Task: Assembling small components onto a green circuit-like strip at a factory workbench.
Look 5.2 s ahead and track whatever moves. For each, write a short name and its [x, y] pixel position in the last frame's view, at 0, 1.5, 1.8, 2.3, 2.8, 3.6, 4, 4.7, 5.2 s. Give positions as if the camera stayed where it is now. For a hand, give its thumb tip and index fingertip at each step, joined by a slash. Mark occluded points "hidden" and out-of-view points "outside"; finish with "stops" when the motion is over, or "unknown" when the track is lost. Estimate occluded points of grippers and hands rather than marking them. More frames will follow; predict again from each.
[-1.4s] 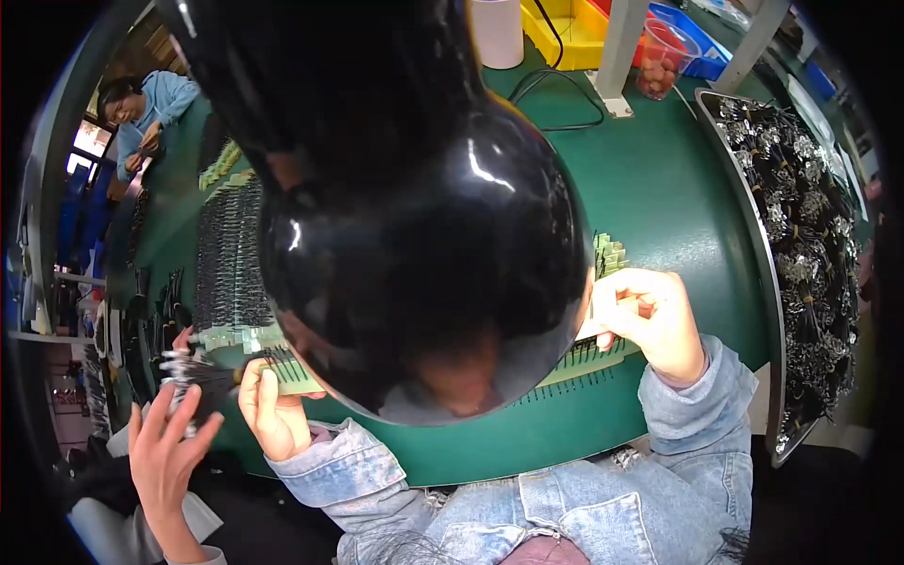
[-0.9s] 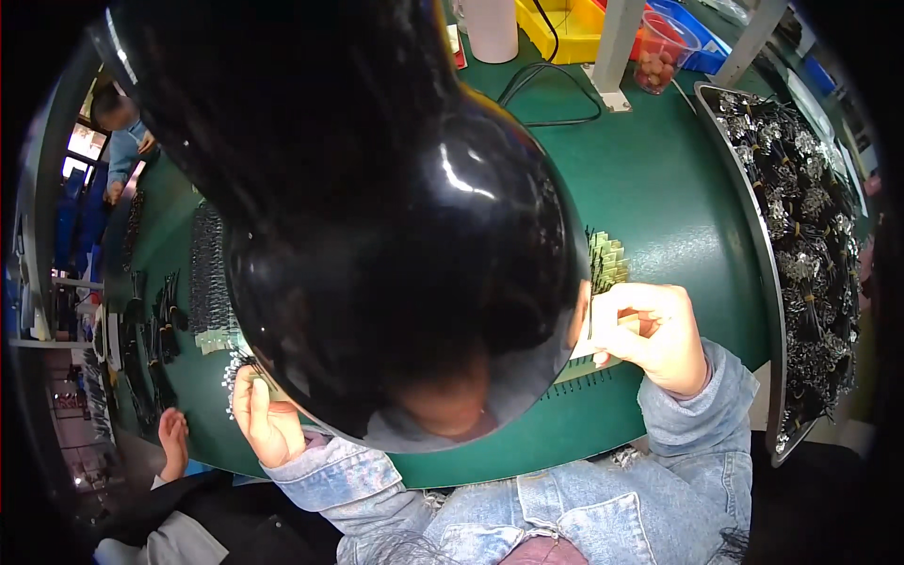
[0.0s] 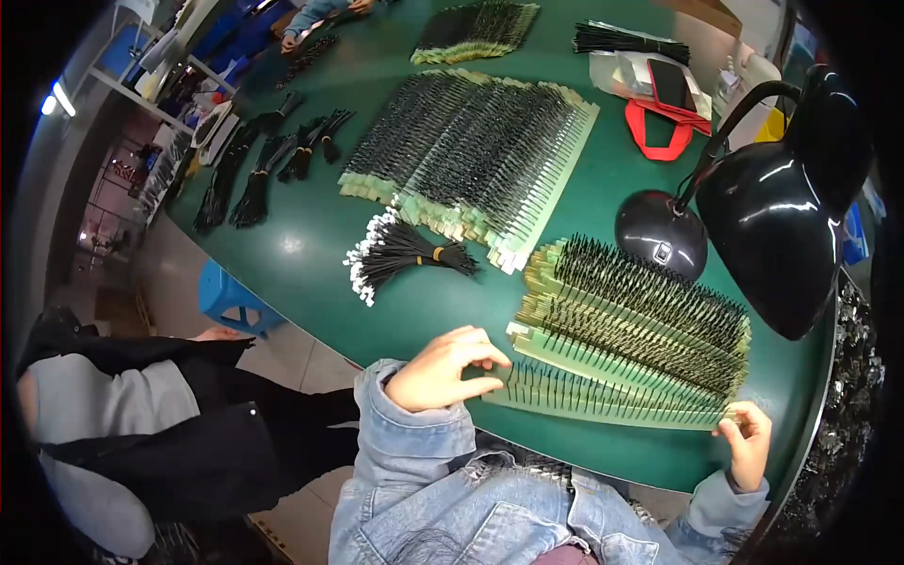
green strip with short black wires: [610, 400] [642, 410] stops
black cable bundle with white connectors: [410, 244] [604, 362] [586, 346] [588, 412] [590, 417] hidden hidden hidden hidden
left hand: [494, 382]/[500, 362] [607, 411]/[613, 357] [612, 338]/[614, 322] [647, 375]/[658, 355] [624, 352]/[631, 333] [622, 344]/[620, 332] [633, 347]/[634, 329] [627, 350]/[622, 335] [614, 344]/[615, 325]
right hand: [720, 422]/[723, 414] [664, 362]/[661, 319] [653, 382]/[664, 281] [652, 339]/[633, 312] [673, 332]/[667, 301] [676, 351]/[673, 329] [684, 352]/[680, 338] [684, 343]/[678, 331] [675, 333]/[661, 325]

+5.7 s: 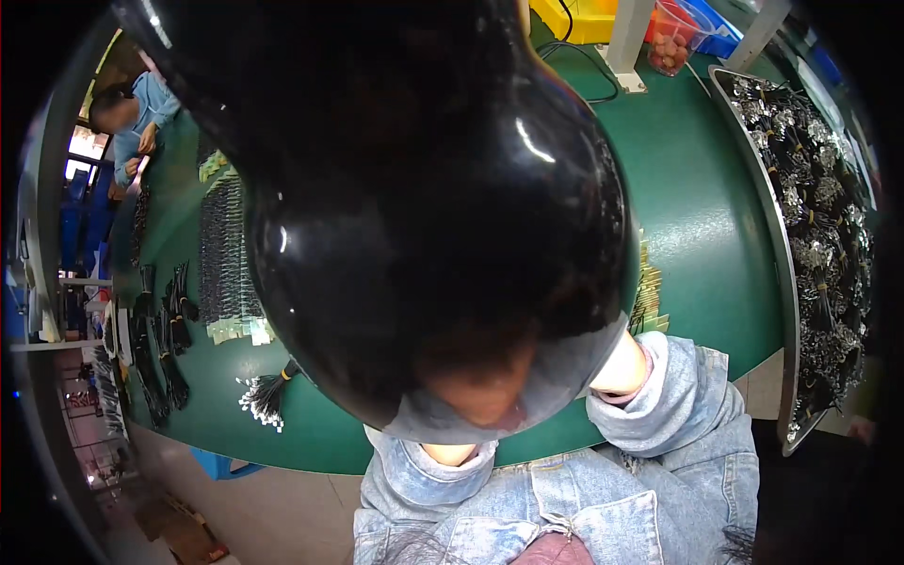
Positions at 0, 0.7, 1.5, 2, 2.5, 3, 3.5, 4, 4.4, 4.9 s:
black cable bundle with white connectors: hidden [482, 368] [443, 366] [443, 364] [441, 369] [493, 419] [517, 435] stops
left hand: [468, 363]/[455, 340] [492, 341]/[480, 321] [453, 327]/[462, 314] [455, 328]/[462, 313] [464, 339]/[455, 328] [482, 353]/[464, 337] [502, 358]/[485, 331] [480, 366]/[462, 336] [485, 367]/[476, 333] [507, 363]/[481, 321]
right hand: [505, 344]/[496, 320] [512, 321]/[507, 306] [479, 333]/[476, 313] [482, 332]/[479, 312] [483, 337]/[479, 322] [502, 355]/[485, 335] [517, 349]/[510, 316] [504, 343]/[494, 331] [517, 342]/[506, 326] [512, 354]/[503, 329]

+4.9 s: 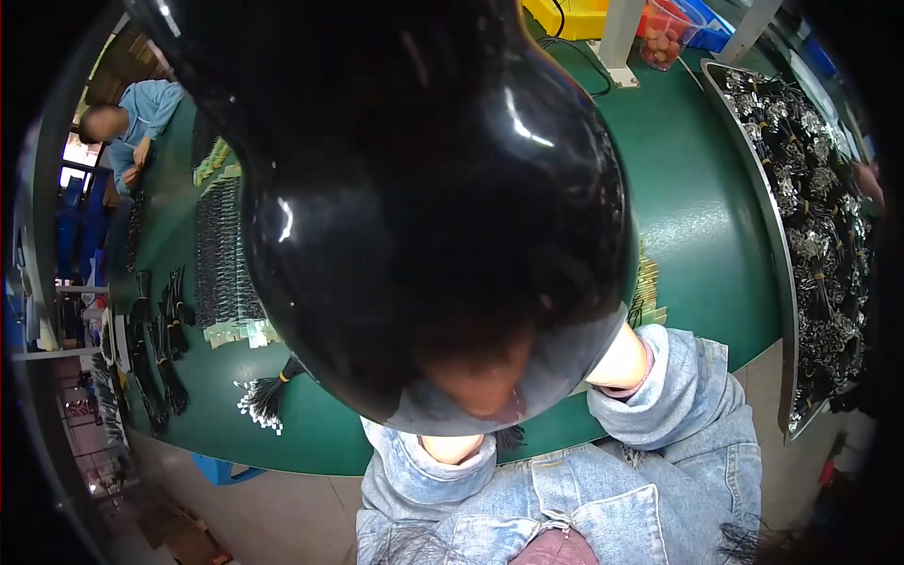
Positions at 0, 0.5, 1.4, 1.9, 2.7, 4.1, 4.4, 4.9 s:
black cable bundle with white connectors: [508, 436] [507, 442] [514, 439] [510, 439] [504, 417] [513, 424] [511, 427] hidden
left hand: [501, 362]/[474, 321] [480, 360]/[473, 339] [484, 357]/[466, 325] [473, 358]/[460, 337] [493, 355]/[473, 319] [479, 358]/[461, 331] [484, 360]/[456, 325] [489, 362]/[458, 322]
right hand: [506, 352]/[496, 327] [505, 342]/[490, 330] [513, 335]/[492, 311] [503, 336]/[490, 311] [509, 348]/[501, 322] [517, 339]/[498, 321] [513, 342]/[497, 323] [506, 345]/[485, 321]

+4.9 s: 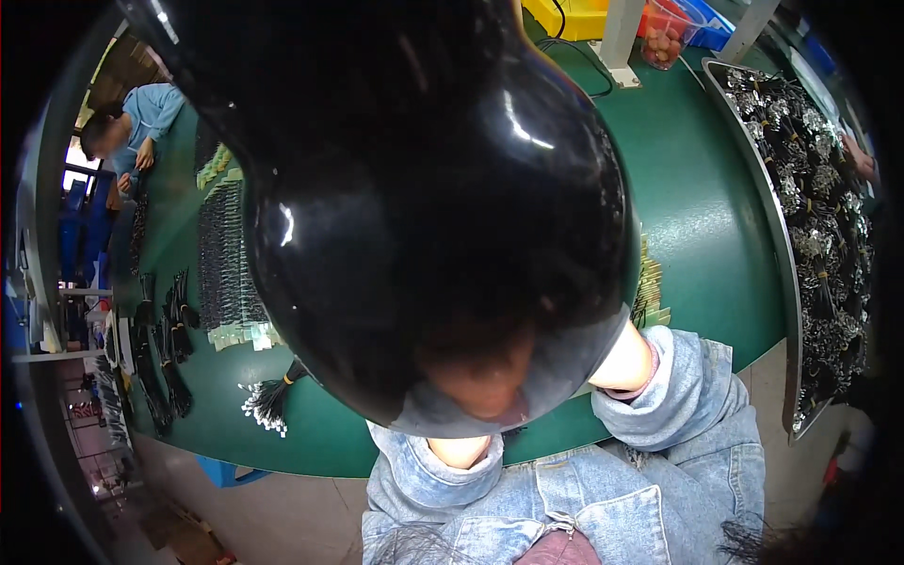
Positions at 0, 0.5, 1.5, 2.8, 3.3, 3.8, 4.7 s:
left hand: [496, 363]/[467, 323] [491, 363]/[465, 336] [490, 360]/[468, 324] [494, 364]/[479, 316] [500, 357]/[451, 307] [497, 358]/[460, 304] [497, 364]/[466, 313]
right hand: [515, 346]/[494, 322] [507, 336]/[492, 331] [518, 345]/[506, 335] [535, 341]/[524, 320] [515, 343]/[512, 326] [521, 345]/[511, 323] [518, 343]/[499, 314]

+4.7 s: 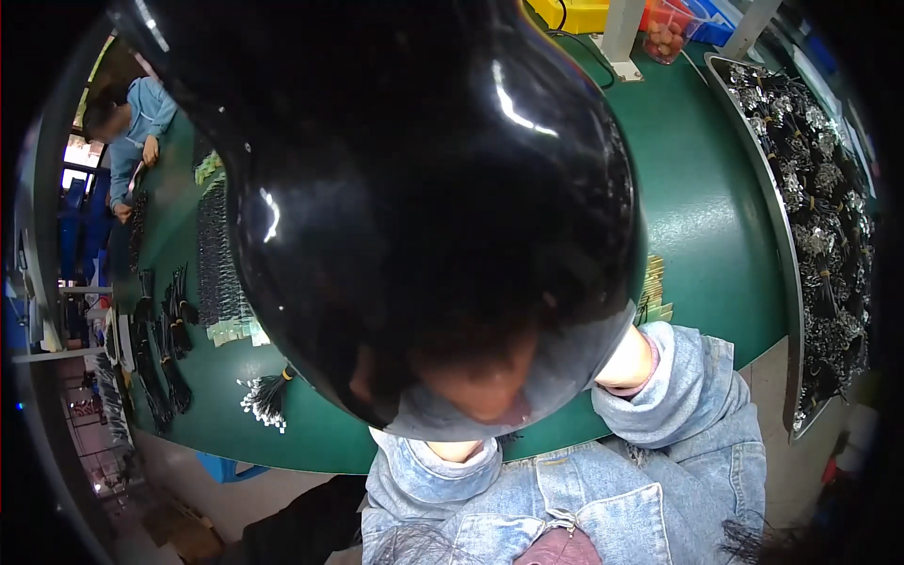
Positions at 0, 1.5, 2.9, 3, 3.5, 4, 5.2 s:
left hand: [492, 361]/[461, 310] [487, 353]/[460, 331] [487, 351]/[469, 327] [489, 348]/[471, 324] [488, 352]/[467, 326] [494, 359]/[470, 328] [493, 360]/[471, 337]
right hand: [513, 340]/[493, 311] [511, 332]/[498, 327] [517, 353]/[504, 332] [517, 358]/[504, 337] [513, 358]/[496, 325] [519, 359]/[508, 334] [514, 335]/[497, 324]

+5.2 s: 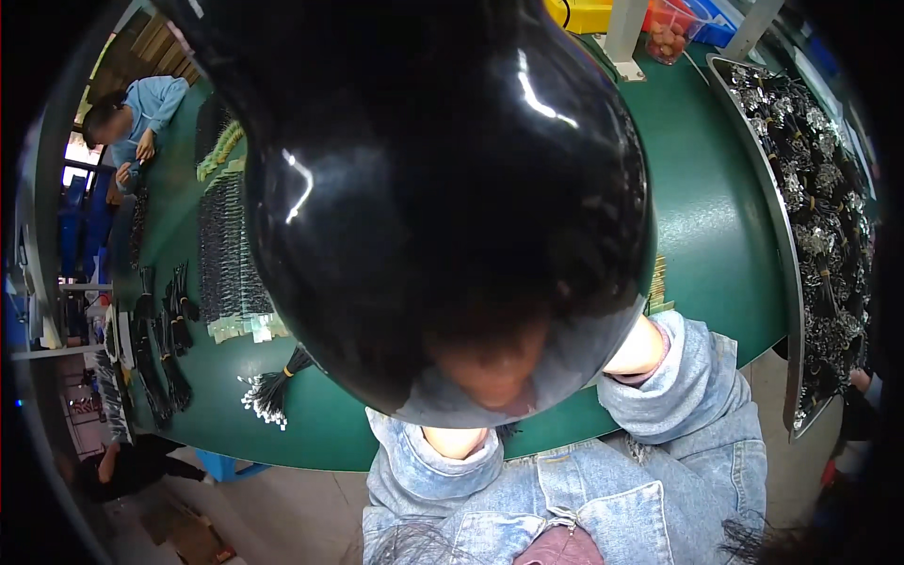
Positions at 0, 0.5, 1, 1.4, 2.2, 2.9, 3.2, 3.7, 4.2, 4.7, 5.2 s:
left hand: [497, 357]/[475, 334] [486, 352]/[465, 325] [472, 358]/[452, 328] [495, 356]/[469, 325] [495, 358]/[454, 333] [469, 356]/[451, 320] [485, 362]/[479, 328] [484, 364]/[467, 323] [496, 359]/[471, 328] [497, 351]/[482, 332] [507, 363]/[488, 330]
right hand: [518, 332]/[501, 320] [513, 361]/[503, 334] [528, 330]/[494, 295] [517, 347]/[508, 329] [519, 338]/[505, 318] [522, 346]/[505, 327] [517, 360]/[501, 341] [511, 350]/[495, 326] [515, 346]/[498, 322] [522, 349]/[509, 330] [517, 360]/[502, 332]

